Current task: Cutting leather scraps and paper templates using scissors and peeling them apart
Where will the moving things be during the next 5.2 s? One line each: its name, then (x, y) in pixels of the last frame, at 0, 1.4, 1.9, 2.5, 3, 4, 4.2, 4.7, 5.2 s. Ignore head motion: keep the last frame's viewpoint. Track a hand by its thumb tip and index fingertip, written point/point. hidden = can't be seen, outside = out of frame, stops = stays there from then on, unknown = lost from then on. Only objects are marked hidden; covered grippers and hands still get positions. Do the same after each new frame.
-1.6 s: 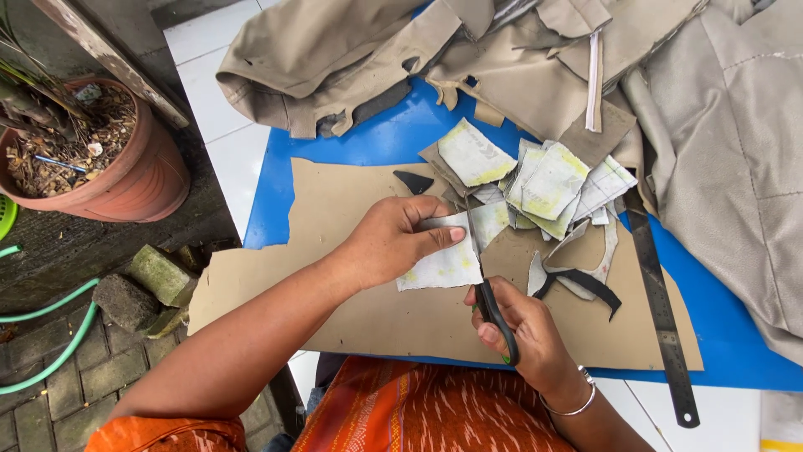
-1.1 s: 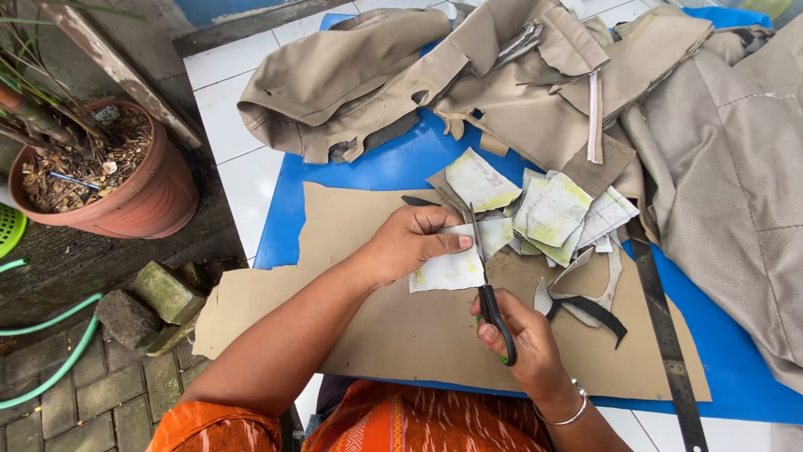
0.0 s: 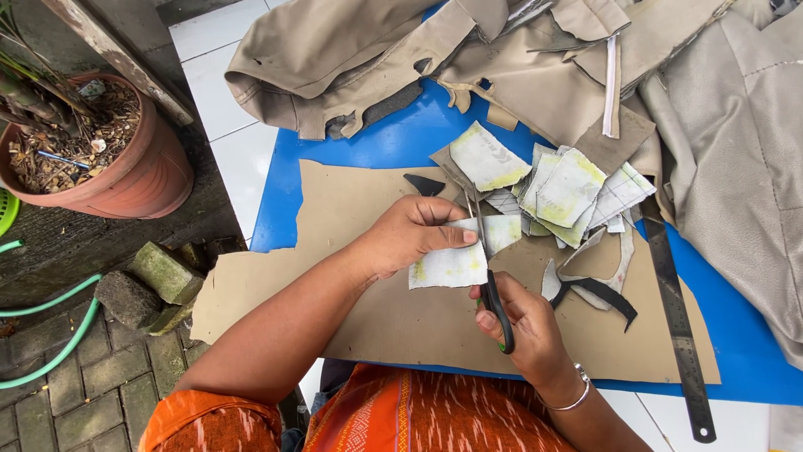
scissors with black and green handles: (488, 276) (493, 279) (491, 281) (489, 279) (490, 273) (552, 235) (558, 238) stops
black leather rectangle with white backing: (449, 259) (458, 272) (453, 276) (451, 281) (449, 284) (468, 218) (477, 220) (488, 259) (474, 266)
small black leather offcut with white backing: (503, 232) (497, 236) (508, 250) (503, 247) (501, 244) stops
left hand: (474, 239)/(473, 237) (481, 248)/(481, 257) (481, 242)/(478, 256) (481, 248)/(473, 262) (479, 255)/(482, 264) (460, 207)/(463, 189) (464, 214)/(481, 182) (492, 295)/(496, 241) (481, 281)/(477, 250)
right hand: (480, 312)/(472, 300) (481, 315)/(480, 294) (482, 319)/(477, 300) (481, 319)/(482, 309) (481, 314)/(481, 303) (581, 259)/(597, 227) (516, 274)/(528, 228) (522, 248)/(525, 253) (493, 287)/(508, 238)

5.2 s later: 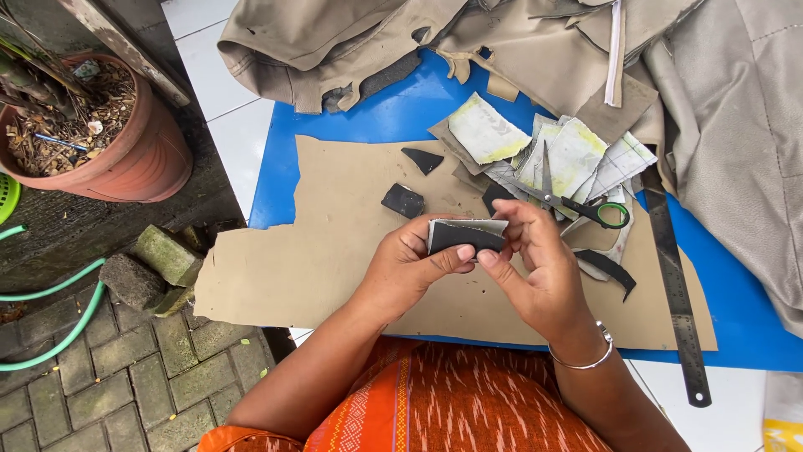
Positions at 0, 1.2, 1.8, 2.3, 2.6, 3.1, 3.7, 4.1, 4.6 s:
black leather rectangle with white backing: (467, 236) (476, 241) (468, 241) (467, 258) (457, 255) (412, 220) (409, 215) (394, 218) (394, 218)
black leather piece with yellow-stained white backing: (487, 129) (487, 129) (487, 129) (487, 129) (487, 129) (477, 129) (459, 229) (454, 247) (461, 254)
left hand: (473, 251)/(470, 221) (476, 246)/(480, 236) (460, 231)/(465, 226) (463, 238)/(465, 227) (450, 232)/(456, 225) (407, 185)/(407, 170) (420, 254)/(428, 223) (438, 275)/(439, 264) (434, 260)/(431, 238)
right hand: (485, 256)/(500, 208) (495, 238)/(497, 222) (485, 230)/(484, 227) (477, 236)/(476, 241) (475, 230)/(462, 235) (485, 173)/(486, 147) (459, 262)/(460, 263) (459, 298)/(458, 257) (486, 264)/(493, 226)

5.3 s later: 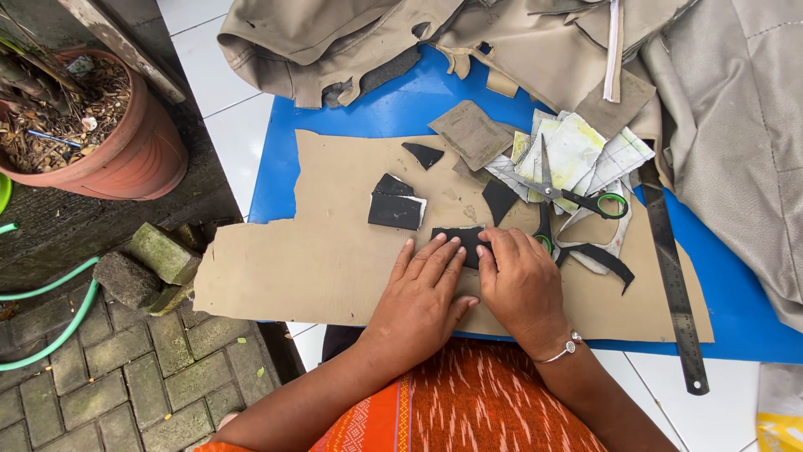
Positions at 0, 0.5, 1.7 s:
right hand: (478, 247)/(481, 236) (470, 277)/(461, 241) (457, 303)/(466, 245)

